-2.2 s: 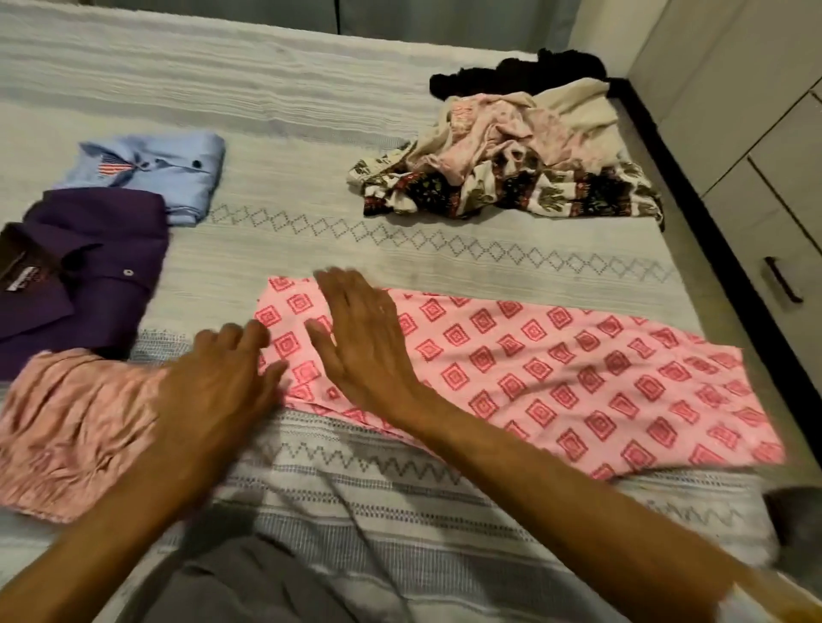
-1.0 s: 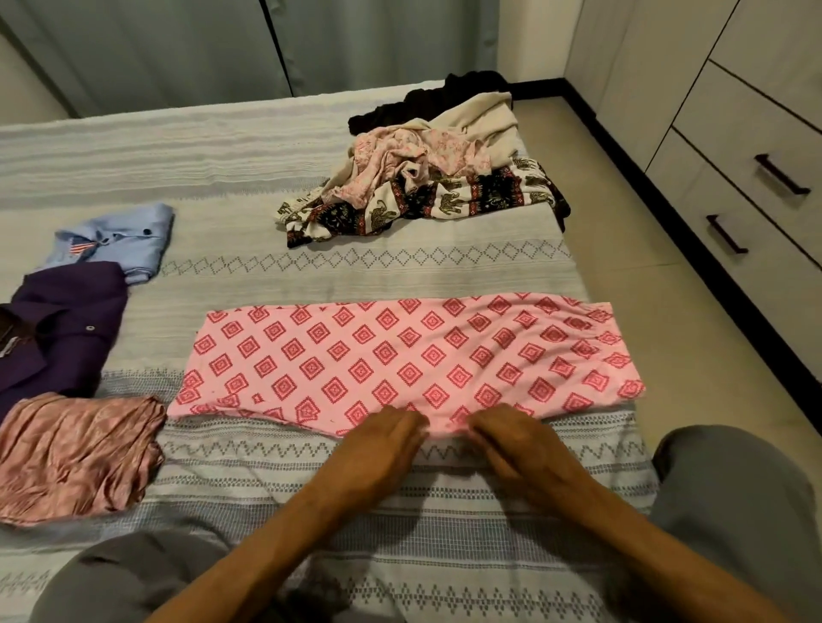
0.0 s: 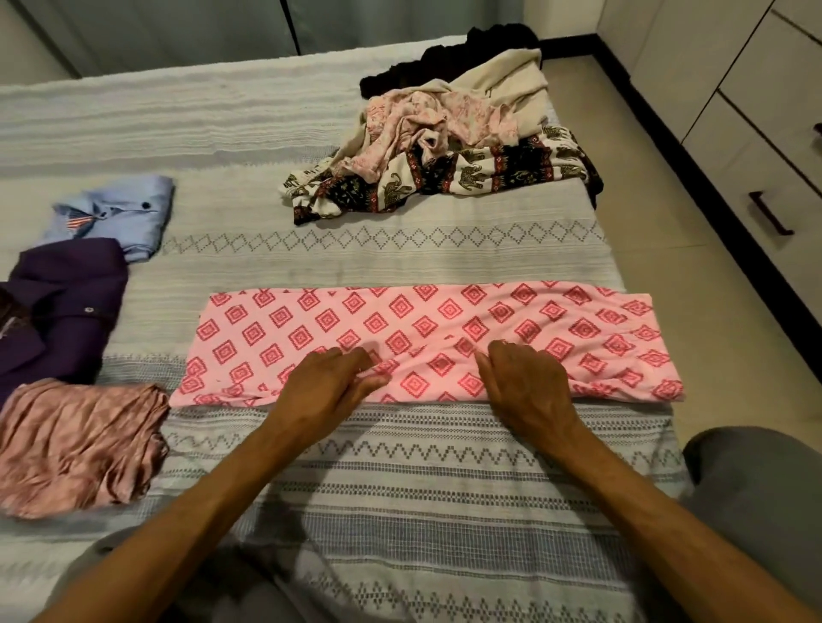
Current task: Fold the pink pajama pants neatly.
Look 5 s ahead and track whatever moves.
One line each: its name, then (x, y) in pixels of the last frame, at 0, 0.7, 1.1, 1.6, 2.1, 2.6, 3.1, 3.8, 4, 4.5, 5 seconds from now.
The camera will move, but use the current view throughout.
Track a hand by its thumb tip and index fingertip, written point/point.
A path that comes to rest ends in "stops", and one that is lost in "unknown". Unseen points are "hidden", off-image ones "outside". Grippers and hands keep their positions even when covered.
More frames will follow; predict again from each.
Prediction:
pink diamond-print pajama pants: (428, 344) (441, 343) (430, 345) (442, 344) (452, 345) (508, 334) (530, 341) (529, 343) (539, 343) (457, 358) (510, 353)
left hand: (385, 380)/(376, 352) (314, 374)/(301, 375) (264, 339)/(268, 327) (239, 347)/(184, 342) (223, 329)/(212, 369) (492, 267)/(477, 275) (679, 331)/(640, 319) (462, 315)/(431, 348) (457, 323)/(435, 332) (379, 343)/(365, 345) (547, 335)/(530, 321)
right hand: (484, 353)/(498, 371) (468, 348)/(482, 356) (425, 364)/(438, 318) (426, 361)/(443, 317) (362, 374)/(383, 330) (555, 299)/(490, 310) (630, 308)/(598, 316) (631, 340)/(666, 302) (519, 356)/(536, 302) (446, 371)/(456, 325) (590, 327)/(563, 335)

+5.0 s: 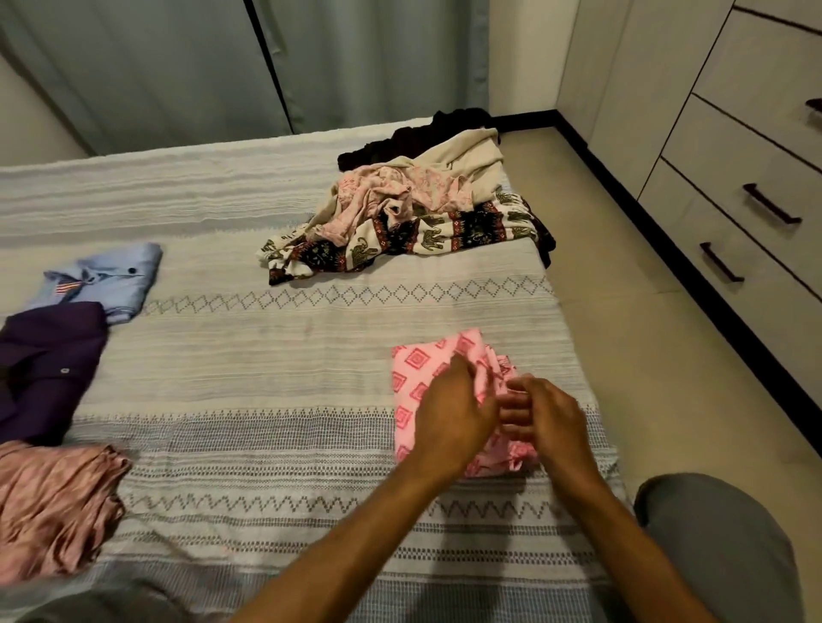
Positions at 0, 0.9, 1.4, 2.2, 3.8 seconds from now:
pink diamond-print pajama pants: (462, 403) (325, 402) outside outside outside
pale pink floral shorts: (392, 198) (392, 198) (392, 198) (392, 198) (363, 435)
left hand: (491, 385)/(476, 371) (291, 369)/(343, 370) outside (41, 434)/(82, 419) (325, 331)/(337, 346)
right hand: (528, 376)/(507, 384) (329, 388)/(341, 378) outside (245, 406)/(254, 372) (360, 416)/(344, 400)

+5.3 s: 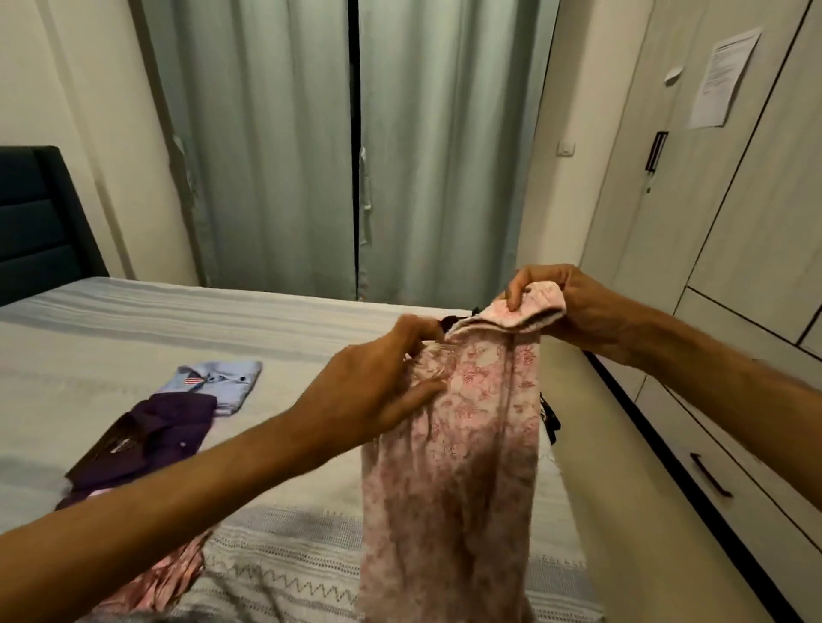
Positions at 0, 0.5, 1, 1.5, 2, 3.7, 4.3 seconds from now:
pale pink floral shorts: (456, 450) (421, 461) (419, 485) (435, 479) (421, 464) (422, 346) (418, 365)
left hand: (448, 383)/(442, 339) (427, 400)/(448, 396) (393, 427)/(408, 412) (354, 505)/(377, 492) (366, 381)/(353, 374) (378, 255)/(348, 256) (378, 263)/(353, 262)
right hand: (510, 309)/(509, 313) (524, 315)/(527, 324) (489, 340)/(504, 354) (535, 324)/(542, 329) (539, 313)/(527, 317) (506, 256)/(498, 248) (562, 274)/(571, 276)

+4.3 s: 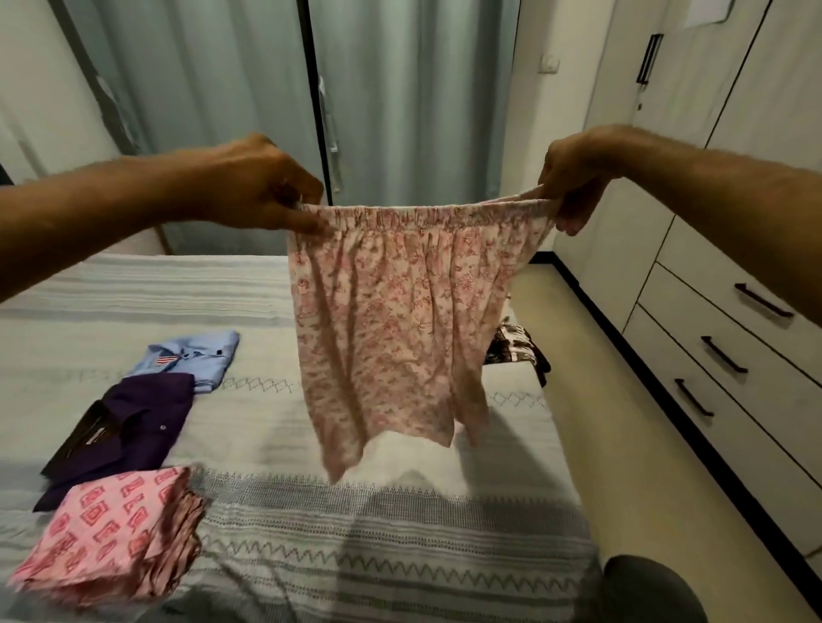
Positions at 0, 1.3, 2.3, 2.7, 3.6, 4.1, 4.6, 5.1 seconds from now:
pale pink floral shorts: (401, 321) (433, 438) (372, 486) (354, 459) (518, 423) (441, 426) (480, 466) (479, 455)
left hand: (326, 222)/(301, 222) (401, 568)/(405, 550) (392, 559)/(394, 545) (393, 502)/(387, 485) (443, 272)/(465, 294) (437, 323)/(444, 342) (429, 460)/(422, 444) (425, 467)/(438, 422)
right hand: (548, 213)/(558, 216) (551, 460)/(546, 442) (404, 549)/(391, 541) (401, 495)/(382, 487) (464, 237)/(451, 238) (441, 224)/(443, 260) (417, 299)/(447, 291) (436, 287)/(451, 289)

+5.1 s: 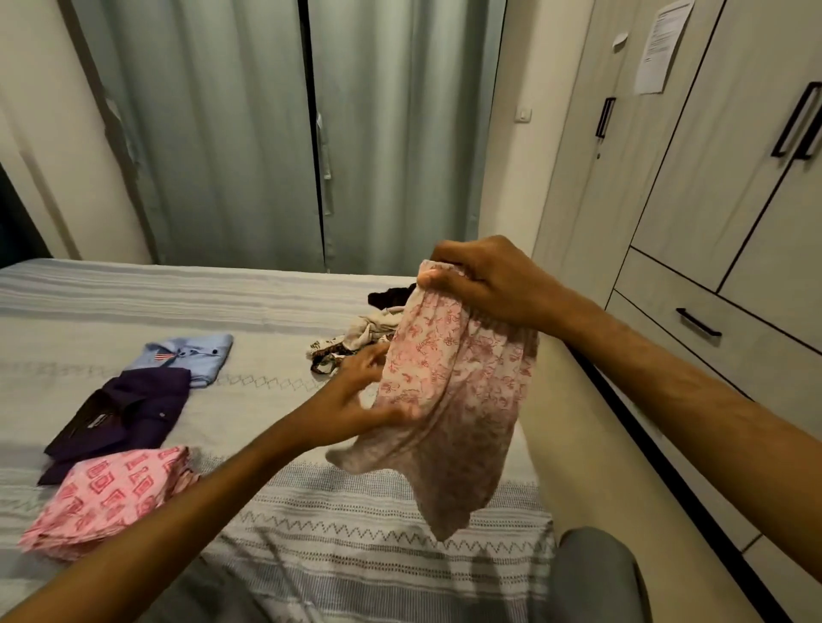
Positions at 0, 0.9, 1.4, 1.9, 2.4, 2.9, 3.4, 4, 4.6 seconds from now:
pale pink floral shorts: (450, 396) (444, 385) (421, 391) (431, 401) (424, 384) (391, 483) (394, 489) (393, 483) (383, 486)
left hand: (409, 410)/(420, 379) (394, 372)/(377, 367) (382, 403)/(362, 396) (367, 378)/(356, 387) (348, 370)/(358, 365) (361, 409)/(357, 421) (367, 432)/(369, 438) (343, 469)/(323, 472) (328, 458)/(325, 473)
right hand: (422, 267)/(432, 275) (439, 258)/(445, 262) (449, 249)/(462, 252) (502, 243)/(510, 258) (496, 263)/(509, 265) (468, 386)/(479, 408) (452, 406)/(464, 402) (360, 584)/(356, 572) (377, 534)/(375, 542)

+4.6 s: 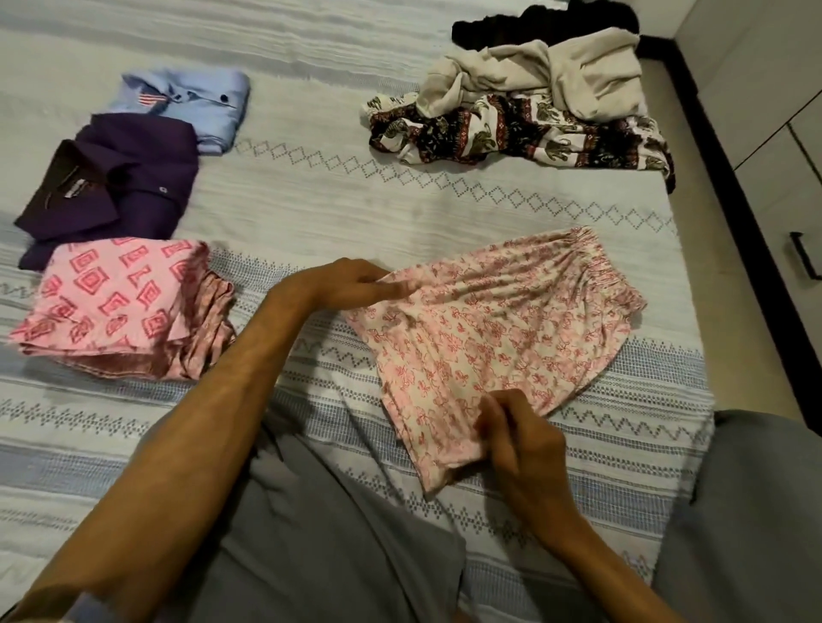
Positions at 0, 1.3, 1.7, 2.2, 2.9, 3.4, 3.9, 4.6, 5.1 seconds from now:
pale pink floral shorts: (495, 337) (514, 327) (483, 350) (495, 350) (486, 360) (496, 345) (490, 346) (479, 356) (480, 351)
left hand: (410, 285)/(403, 301) (423, 318)/(387, 296) (359, 288)/(359, 290) (394, 331)/(380, 294) (458, 351)/(452, 324) (417, 366)/(407, 328) (371, 270)/(385, 298) (332, 292)/(328, 301) (352, 302)/(342, 316)
right hand: (489, 405)/(480, 410) (433, 447)/(431, 414) (392, 509)/(400, 499) (391, 487)/(396, 473) (535, 323)/(547, 324) (388, 388)/(390, 382) (414, 460)/(417, 427) (444, 514)/(447, 495) (412, 497)/(415, 472)

